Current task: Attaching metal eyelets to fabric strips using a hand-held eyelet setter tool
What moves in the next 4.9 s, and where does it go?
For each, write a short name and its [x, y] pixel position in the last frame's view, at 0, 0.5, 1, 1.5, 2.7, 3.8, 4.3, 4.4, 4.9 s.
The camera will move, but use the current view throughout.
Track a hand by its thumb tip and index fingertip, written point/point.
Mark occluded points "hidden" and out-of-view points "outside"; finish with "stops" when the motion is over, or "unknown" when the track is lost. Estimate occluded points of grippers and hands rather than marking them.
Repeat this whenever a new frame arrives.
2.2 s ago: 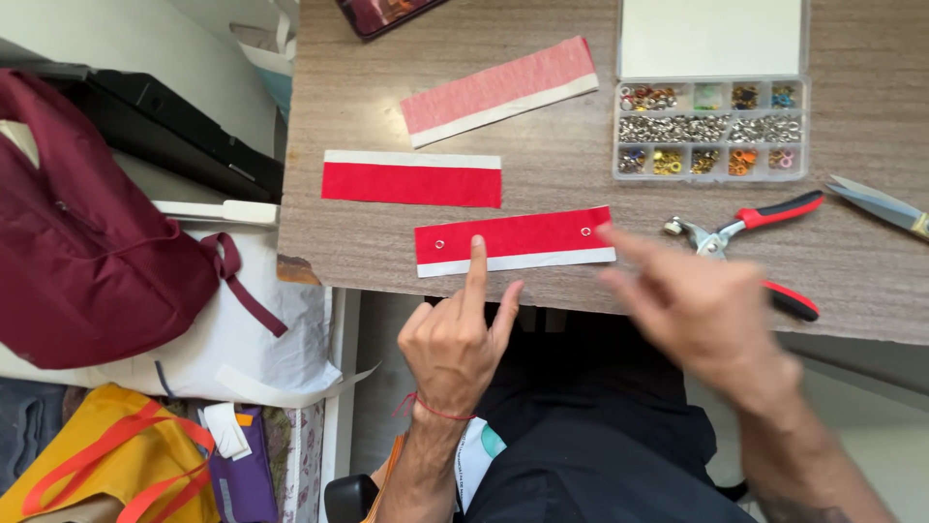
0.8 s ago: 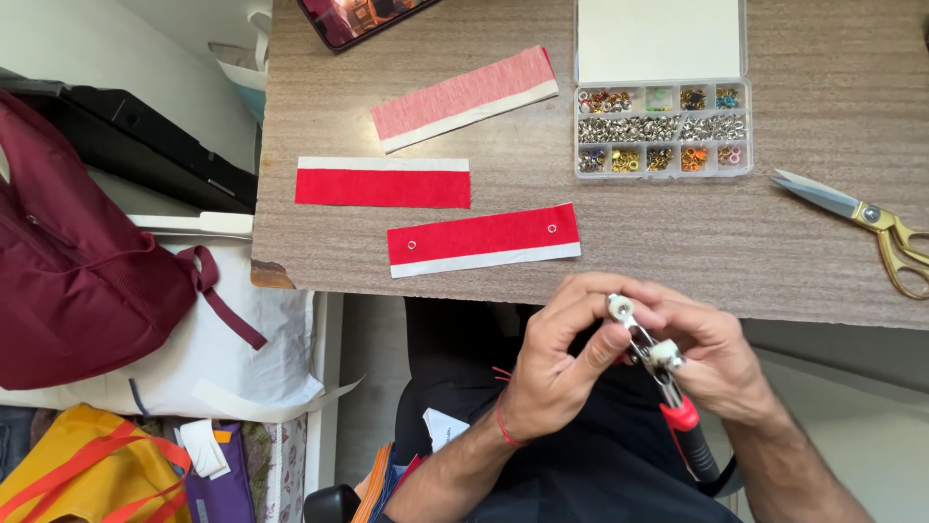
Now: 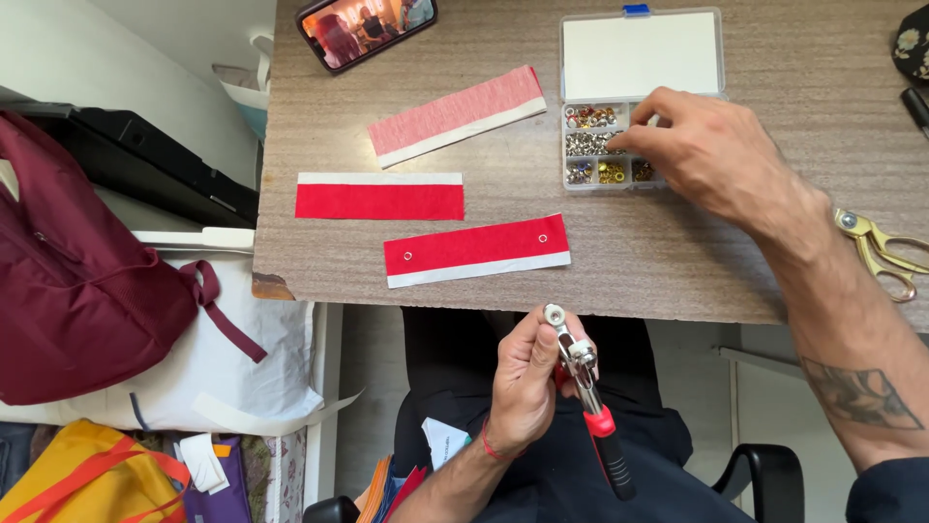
eyelet setter pliers with red and black handles: [586, 389] [575, 394] [575, 349] [563, 319] [574, 350] [548, 367] [589, 396] [592, 406] [594, 446]
small silver eyelet ring: hidden hidden [647, 132] [623, 330] [620, 342] hidden hidden hidden hidden
small silver eyelet backing piece: hidden hidden hidden hidden hidden [700, 136] [683, 159] [668, 188] [570, 373]
left hand: [550, 328]/[579, 346] [538, 335]/[569, 349] [568, 363]/[566, 332] [568, 357]/[582, 343] [610, 385]/[592, 326] [577, 372]/[565, 324] [550, 371]/[562, 360] [548, 370]/[572, 368] [552, 389]/[580, 390]
right hand: [642, 148]/[617, 139] [630, 137]/[624, 138] [646, 136]/[650, 122] [628, 330]/[632, 325] [623, 362]/[612, 331] [705, 138]/[711, 128] [701, 158]/[698, 152] [669, 236]/[664, 242] [575, 379]/[574, 369]

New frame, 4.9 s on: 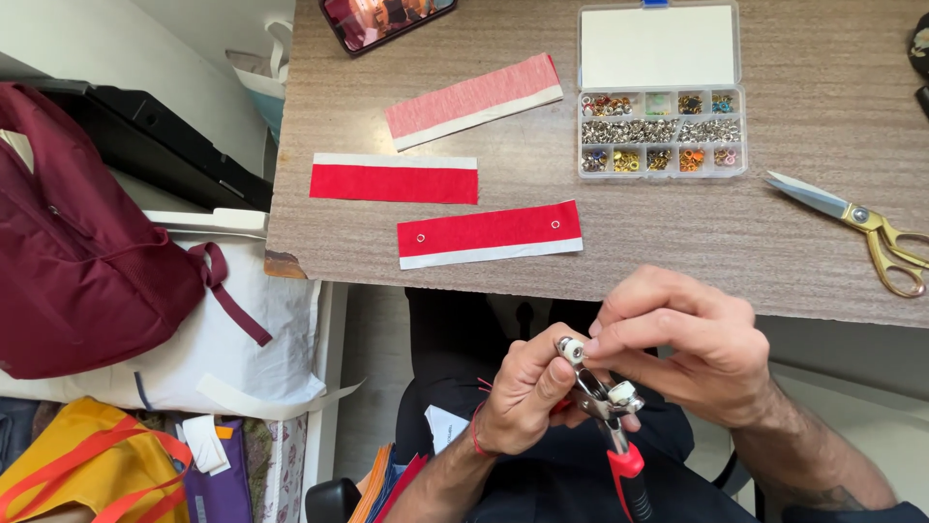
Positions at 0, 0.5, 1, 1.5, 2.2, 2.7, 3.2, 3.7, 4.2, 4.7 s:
eyelet setter pliers with red and black handles: [607, 423] [617, 423] [614, 421] [601, 436] [552, 347] [523, 350] [499, 340] [488, 336] stops
red and white fabric strip with eyelets: [489, 234] [489, 234] [489, 234] [489, 234] [489, 234] [489, 234] [493, 237] [486, 250] [482, 259] [483, 266]
small silver eyelet backing piece: [585, 350] [589, 357] [589, 369] [577, 366] hidden hidden hidden hidden hidden hidden
left hand: [566, 367]/[592, 371] [578, 372]/[593, 372] [585, 386]/[587, 381] [569, 382]/[600, 399] [562, 368]/[543, 338] [450, 286]/[436, 262] [428, 241]/[413, 237] [441, 272]/[394, 261] [442, 293]/[413, 258] [453, 303]/[445, 270]
right hand: [591, 356]/[589, 345] [597, 371]/[593, 359] [597, 381]/[587, 327] [602, 384]/[579, 334] [542, 458]/[555, 315] [509, 399]/[492, 318] [486, 373]/[470, 317] [472, 369]/[463, 312] [473, 369]/[463, 306] [476, 349]/[465, 311]

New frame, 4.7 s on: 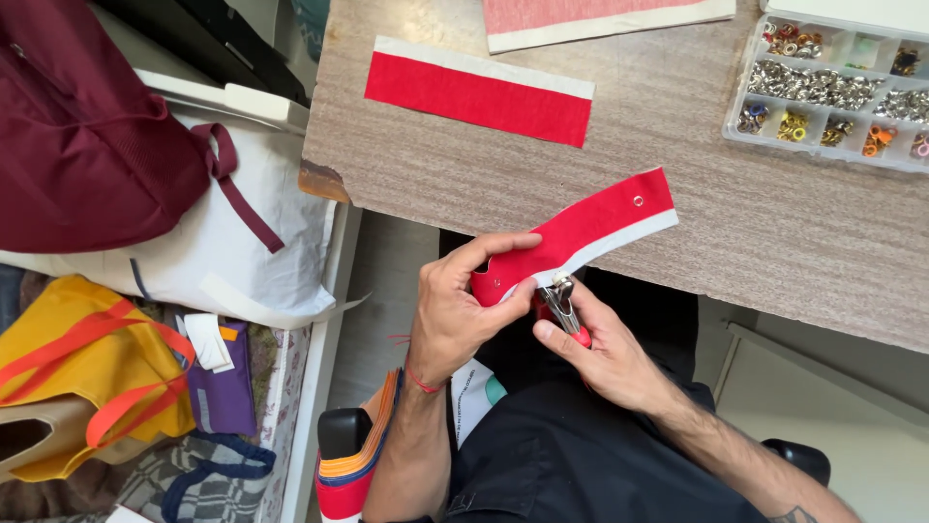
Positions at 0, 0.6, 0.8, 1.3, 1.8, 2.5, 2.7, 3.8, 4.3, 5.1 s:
eyelet setter pliers with red and black handles: [563, 312] [573, 330] [602, 347] [713, 367] [704, 383] [639, 353] [639, 341] [610, 320] stops
red and white fabric strip with eyelets: [576, 238] [543, 234] [474, 222] [603, 267] [643, 212] [674, 208] [683, 205] [635, 239] stops
left hand: [537, 282]/[536, 241] [515, 279]/[480, 215] [480, 256]/[396, 184] [587, 260]/[605, 112] [699, 202]/[776, 152] [605, 213]/[552, 174] [608, 217]/[570, 147] [569, 259]/[529, 207] [573, 262]/[535, 206] [580, 277]/[531, 207]
right hand: [541, 328]/[529, 279] [554, 357]/[536, 312] [582, 377]/[561, 324] [689, 399]/[659, 323] [684, 417]/[644, 350] [625, 375]/[598, 318] [629, 366]/[598, 318] [591, 331]/[570, 329] [580, 328]/[574, 320] [581, 326]/[571, 310]

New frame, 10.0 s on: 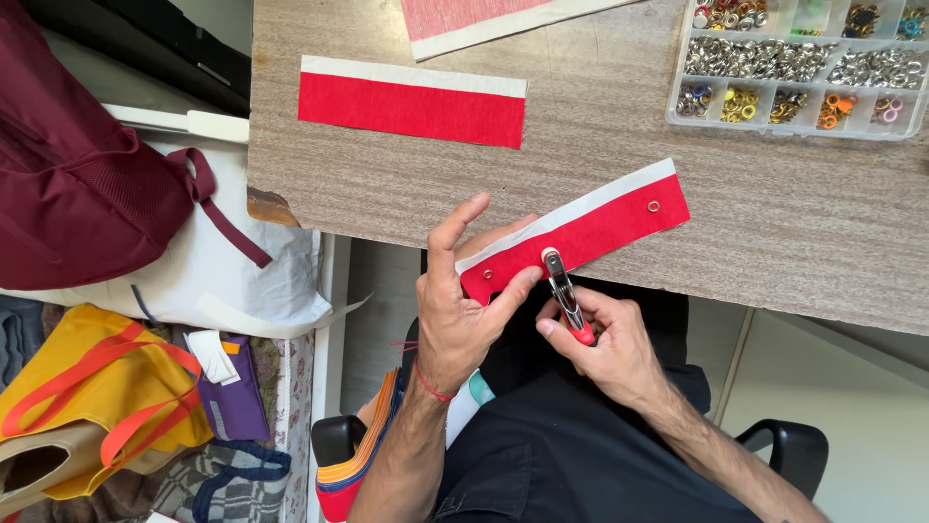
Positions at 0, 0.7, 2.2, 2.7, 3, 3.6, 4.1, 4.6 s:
left hand: [540, 271]/[483, 196] [540, 271]/[485, 197] [557, 340]/[495, 247] [532, 260]/[510, 228] stops

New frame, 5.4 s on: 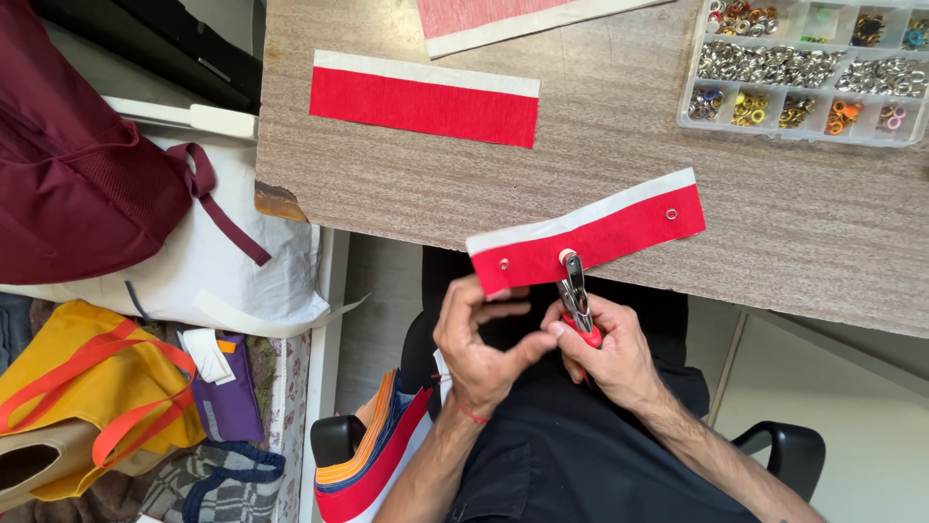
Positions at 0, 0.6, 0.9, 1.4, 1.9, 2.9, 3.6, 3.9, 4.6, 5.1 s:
eyelet setter pliers with red and black handles: [578, 311] [612, 311] [623, 321] [677, 325] [699, 336] [658, 320] [722, 286] [695, 309] [702, 293] [694, 334]
red and white fabric strip with eyelets: [586, 235] [635, 227] [649, 247] [710, 282] [684, 303] [657, 295] [634, 330] [629, 319] [551, 229] [546, 238]
left hand: [558, 334]/[505, 287] [616, 392]/[577, 368] [623, 381]/[571, 344] [631, 369]/[580, 355] [627, 499]/[698, 310] [703, 412]/[717, 344] [639, 357]/[624, 340] [616, 301]/[607, 310] [546, 238]/[529, 193] [572, 245]/[544, 206]
right hand: [552, 328]/[546, 329] [574, 318]/[566, 325] [574, 318]/[557, 303] [618, 298]/[612, 343] [589, 341]/[611, 357] [568, 307]/[607, 320] [681, 274]/[702, 262] [671, 330]/[661, 266] [736, 319]/[733, 252] [687, 362]/[678, 281]

